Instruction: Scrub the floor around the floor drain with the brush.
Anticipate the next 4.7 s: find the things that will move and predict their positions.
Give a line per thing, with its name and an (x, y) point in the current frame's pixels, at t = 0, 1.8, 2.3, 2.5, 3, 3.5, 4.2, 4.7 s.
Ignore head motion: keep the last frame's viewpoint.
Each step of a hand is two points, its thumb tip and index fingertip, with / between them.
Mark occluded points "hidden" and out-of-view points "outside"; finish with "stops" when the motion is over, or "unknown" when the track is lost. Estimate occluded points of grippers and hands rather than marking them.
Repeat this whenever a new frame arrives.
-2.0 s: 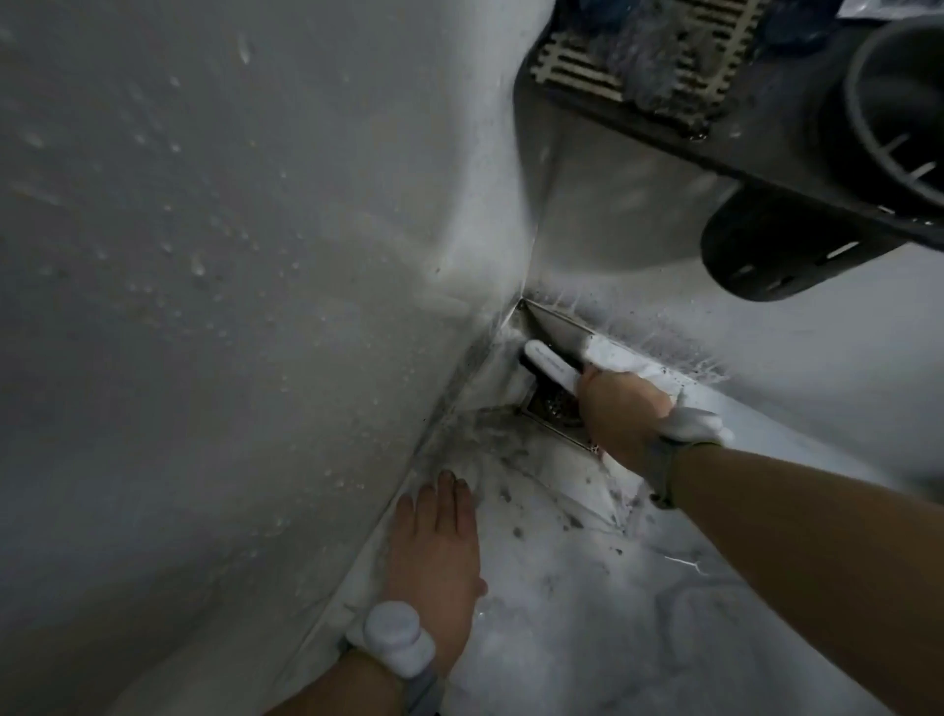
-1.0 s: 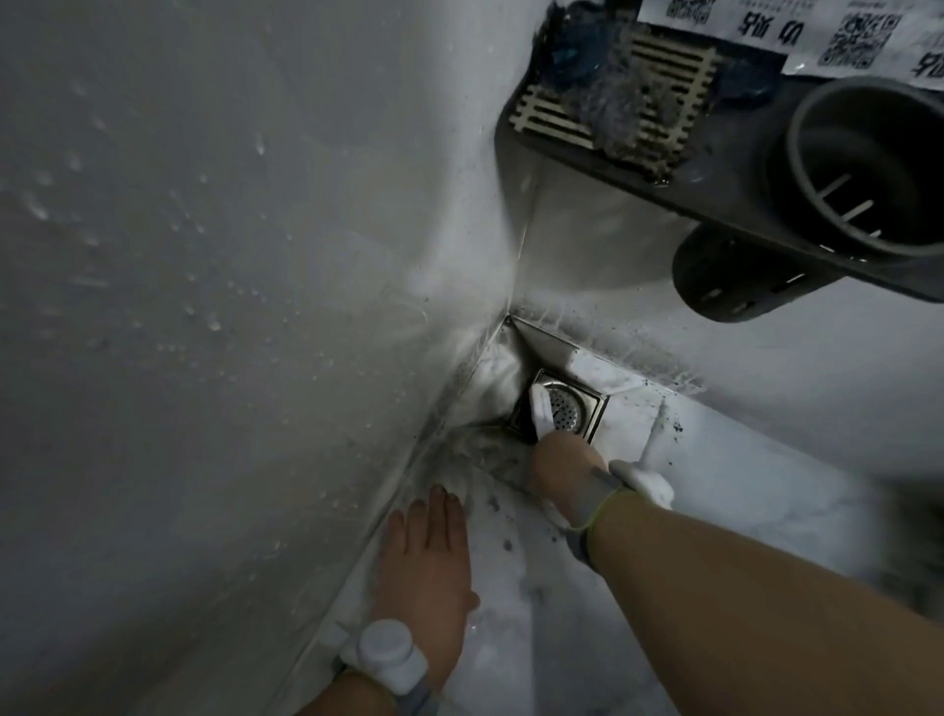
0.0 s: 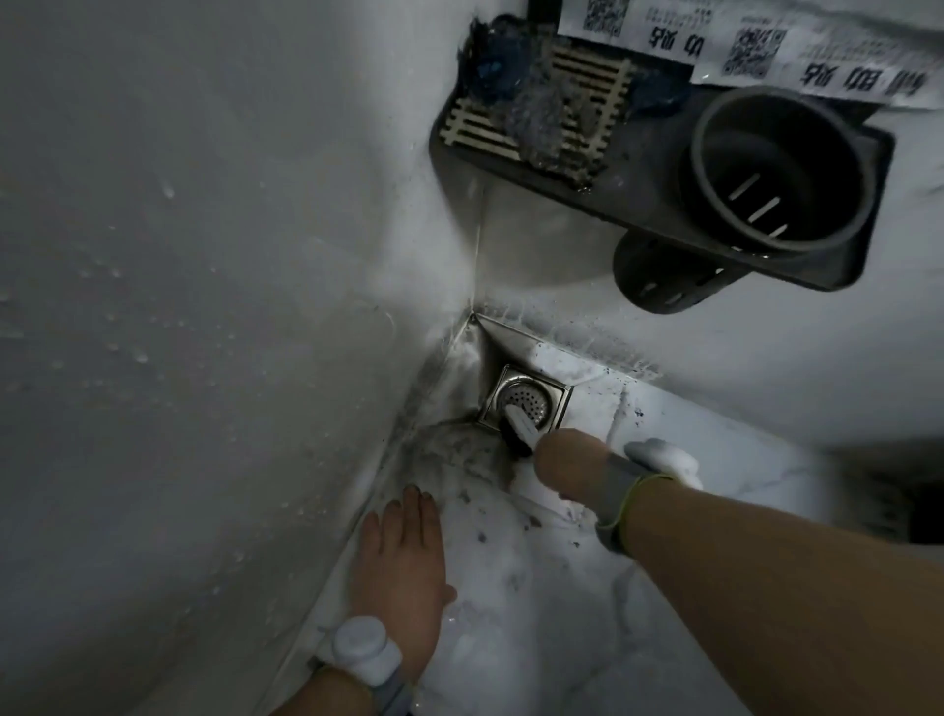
white scrub brush with black bristles: (527, 431) hidden (508, 372) (506, 368) (501, 358) (572, 409) (586, 394) (583, 394)
left hand: (448, 650)/(413, 536) (443, 642)/(410, 539) (447, 636)/(411, 522) (459, 590)/(421, 493) (457, 573)/(424, 482) (455, 578)/(420, 484) (444, 650)/(410, 536) (442, 647)/(409, 533)

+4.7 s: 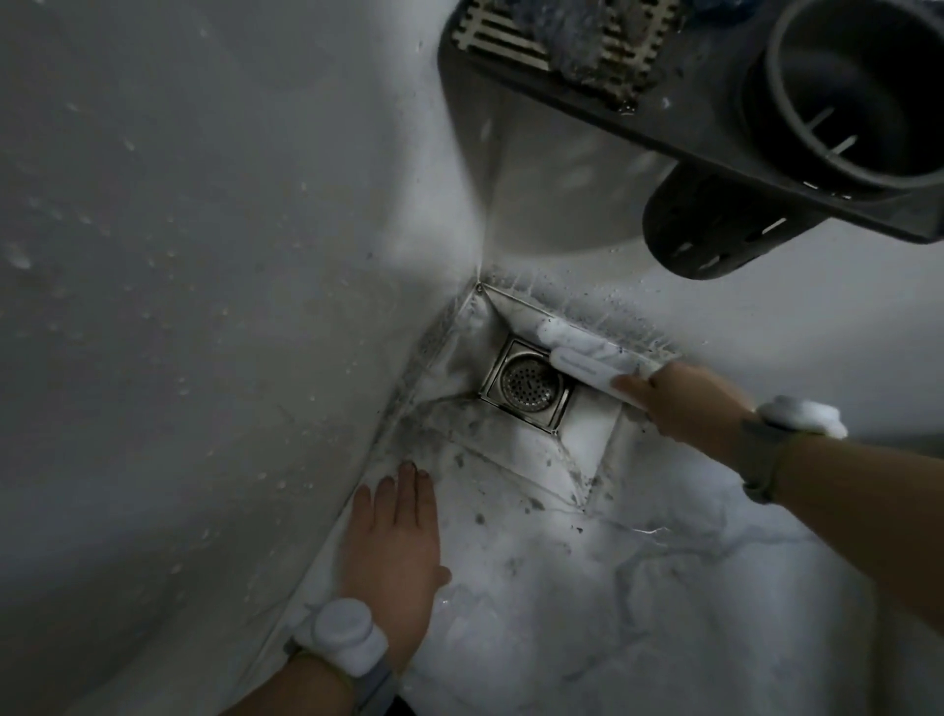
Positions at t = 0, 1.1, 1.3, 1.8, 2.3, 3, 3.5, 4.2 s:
white scrub brush with black bristles: (594, 373) (592, 369) (529, 337) (543, 346) (538, 348) (560, 347) (532, 291) (576, 332)
left hand: (436, 630)/(405, 512) (439, 618)/(406, 504) (456, 562)/(421, 463) (443, 615)/(408, 500) (452, 584)/(416, 477) (438, 628)/(403, 509) (438, 626)/(405, 507) (444, 603)/(410, 491)
right hand: (621, 372)/(662, 415) (626, 373)/(645, 409) (573, 344)/(563, 366) (569, 355)/(588, 390) (573, 360)/(580, 388) (613, 365)/(596, 353) (582, 315)/(583, 321) (623, 357)/(620, 362)

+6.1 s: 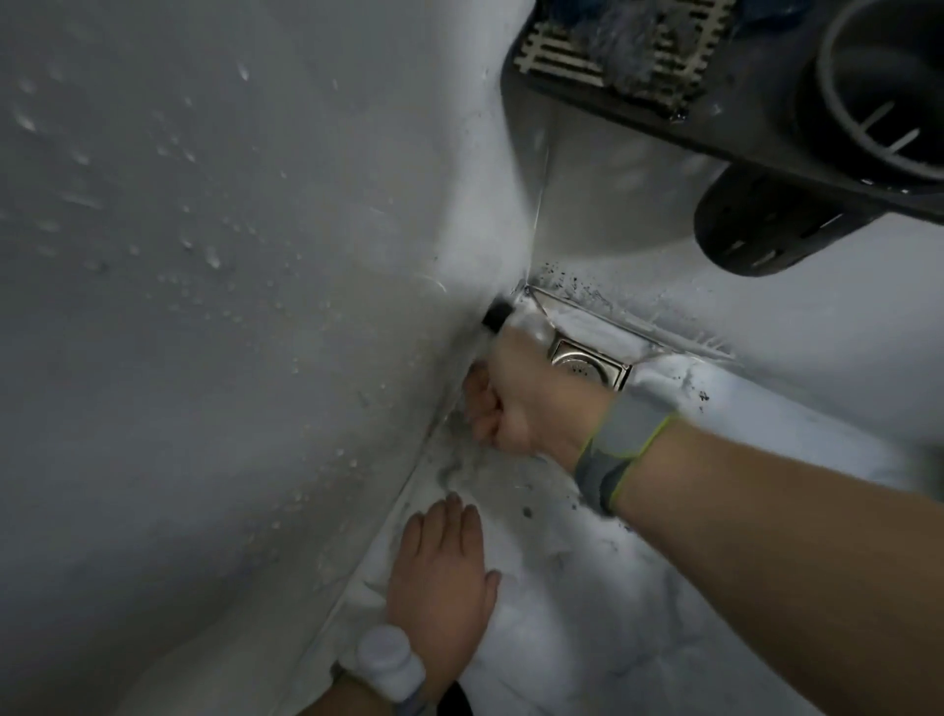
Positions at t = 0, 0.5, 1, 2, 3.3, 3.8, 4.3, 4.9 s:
white scrub brush with black bristles: (510, 328) (462, 429) (501, 413) (583, 444) (638, 452) (661, 392) (640, 438) (594, 371)
left hand: (493, 597)/(461, 537) (493, 609)/(462, 553) (479, 610)/(457, 537) (482, 600)/(457, 534) (481, 595)/(457, 528) (479, 606)/(454, 534) (484, 618)/(455, 549) (478, 623)/(452, 546)
right hand: (492, 316)/(491, 360) (470, 472)/(467, 469) (520, 438)/(543, 460) (599, 461)/(643, 485) (648, 472)/(697, 483) (677, 424)/(717, 441) (657, 457)/(700, 471) (604, 389)/(646, 408)

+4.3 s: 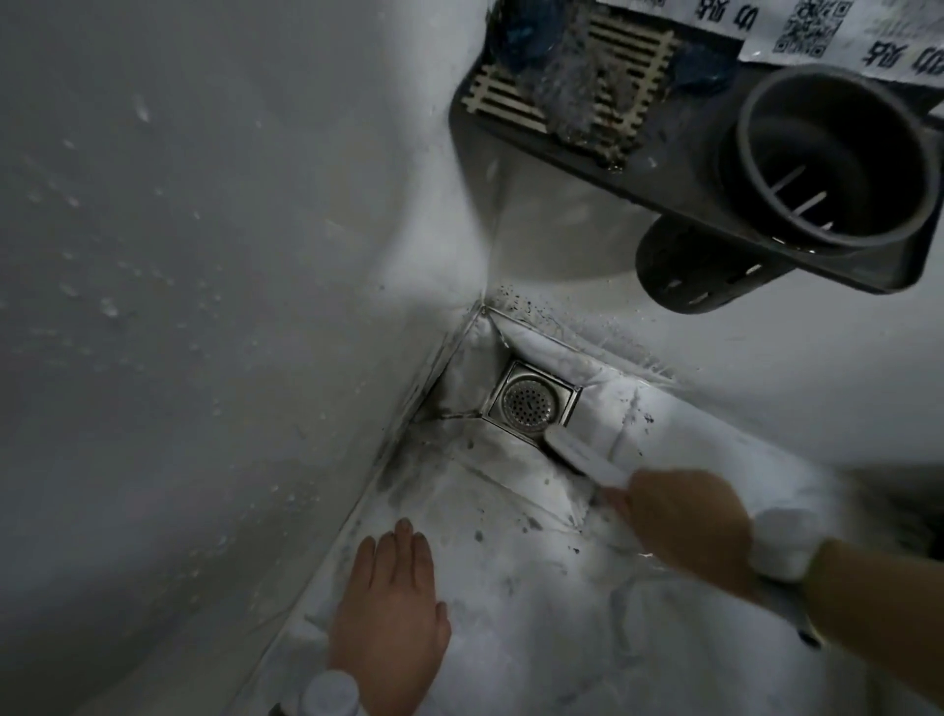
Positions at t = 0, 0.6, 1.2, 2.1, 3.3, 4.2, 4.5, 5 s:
white scrub brush with black bristles: (587, 459) (545, 392) (592, 414) (577, 396) (529, 344) (538, 402) (590, 394) (581, 393)
right hand: (603, 478)/(643, 491) (554, 410)/(594, 429) (620, 425)/(640, 456) (596, 404)/(619, 444) (556, 370)/(544, 368) (567, 405)/(599, 441) (612, 401)/(645, 439) (625, 388)/(630, 407)

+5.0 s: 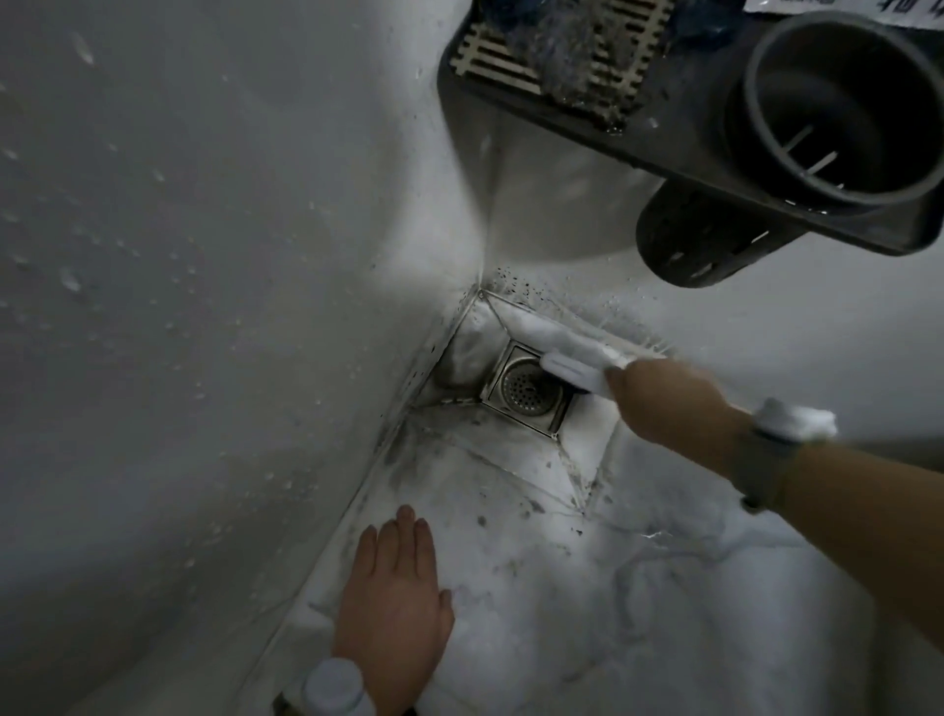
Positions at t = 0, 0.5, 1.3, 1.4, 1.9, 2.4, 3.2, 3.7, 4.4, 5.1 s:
white scrub brush with black bristles: (583, 376) (500, 412) (504, 419) (524, 396) (516, 371) (528, 363) (575, 372) (541, 391) (544, 391) (560, 401)
right hand: (628, 370)/(634, 389) (538, 421)/(539, 429) (548, 418)/(556, 428) (560, 407)/(560, 399) (562, 390)/(557, 385) (576, 389)/(577, 383) (611, 389)/(599, 361) (588, 393)/(598, 401) (595, 388)/(613, 400) (609, 393)/(616, 406)

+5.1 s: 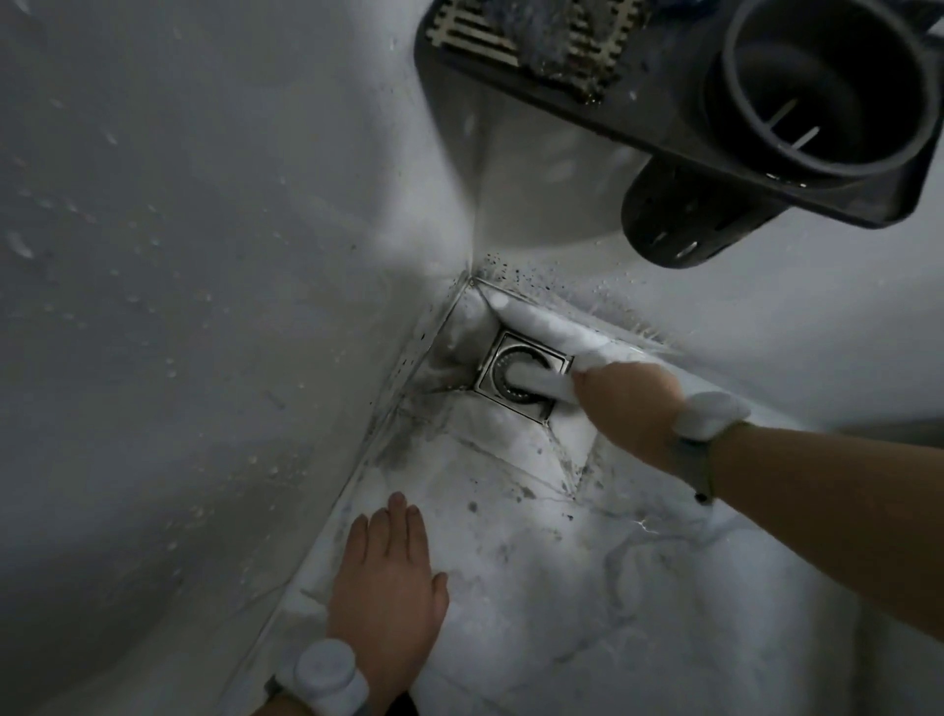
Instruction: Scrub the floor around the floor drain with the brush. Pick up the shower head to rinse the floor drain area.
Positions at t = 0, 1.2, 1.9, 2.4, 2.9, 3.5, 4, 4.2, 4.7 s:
white scrub brush with black bristles: (549, 384) (544, 403) (540, 412) (793, 571) hidden hidden hidden hidden hidden
left hand: (433, 592)/(400, 530) (433, 587)/(399, 525) (446, 537)/(415, 518) (465, 676)/(438, 576) unknown
right hand: (597, 375)/(604, 389) (581, 404)/(588, 417) (574, 441)/(574, 455) (800, 599)/(844, 668) unknown

